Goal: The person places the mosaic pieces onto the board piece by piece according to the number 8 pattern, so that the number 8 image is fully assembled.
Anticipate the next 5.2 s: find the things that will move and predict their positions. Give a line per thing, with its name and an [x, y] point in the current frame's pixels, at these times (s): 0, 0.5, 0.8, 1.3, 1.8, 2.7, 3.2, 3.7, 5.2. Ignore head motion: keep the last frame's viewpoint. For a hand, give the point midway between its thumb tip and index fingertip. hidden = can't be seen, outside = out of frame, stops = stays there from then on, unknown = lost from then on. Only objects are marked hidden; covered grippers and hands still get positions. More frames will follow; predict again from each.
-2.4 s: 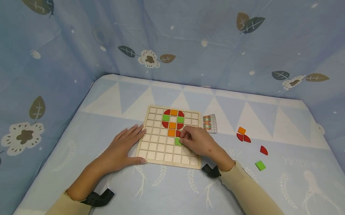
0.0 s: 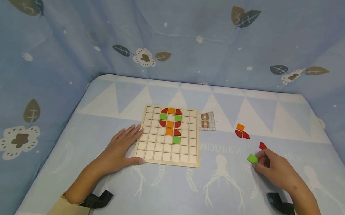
red quarter-circle tile: [263, 146] [263, 146] [263, 146] [260, 151] [258, 152] [242, 154] [237, 157] [189, 151] [174, 149]
green square tile: [252, 159] [247, 145] stops
right hand: [254, 162] [258, 148] [258, 149] [257, 153] [256, 155] [245, 154] [233, 159] [189, 153] [174, 149]

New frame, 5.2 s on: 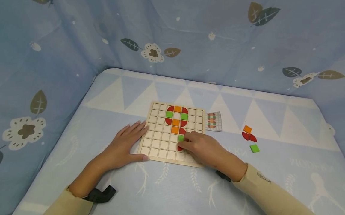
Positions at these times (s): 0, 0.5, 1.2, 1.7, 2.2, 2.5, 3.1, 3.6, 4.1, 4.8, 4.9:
right hand: [179, 148] [179, 148] [179, 148] [177, 148] [178, 149] [179, 149] [186, 152] [238, 133] [244, 129] [246, 134] [245, 136]

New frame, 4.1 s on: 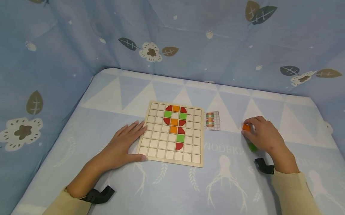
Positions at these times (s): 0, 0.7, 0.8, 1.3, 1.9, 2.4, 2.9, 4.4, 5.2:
orange square tile: [246, 127] [249, 129] [248, 129] [239, 131] [180, 139] [171, 145] stops
right hand: [242, 128] [244, 134] [243, 135] [242, 132] [182, 139] [170, 144] [170, 147] [248, 145] [252, 146]

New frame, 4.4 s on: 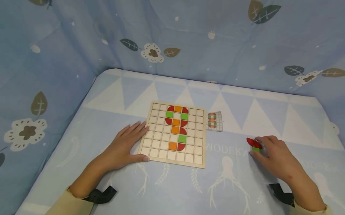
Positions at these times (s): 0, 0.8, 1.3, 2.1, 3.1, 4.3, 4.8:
red quarter-circle tile: [257, 145] [252, 143] [252, 143] [226, 131] [166, 129] stops
right hand: [251, 146] [255, 147] [252, 147] [228, 133] [165, 127] [189, 142] [236, 146]

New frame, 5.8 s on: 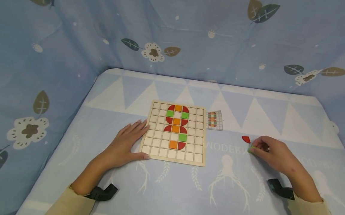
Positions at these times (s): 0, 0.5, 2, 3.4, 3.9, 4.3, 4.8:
green square tile: [250, 150] [201, 138] [166, 135] stops
red quarter-circle tile: [246, 139] [246, 139] [246, 139] [247, 139] [239, 144] [222, 142] [182, 140]
right hand: [250, 149] [202, 136] [180, 133] [245, 142] [239, 144] [222, 143] [184, 141]

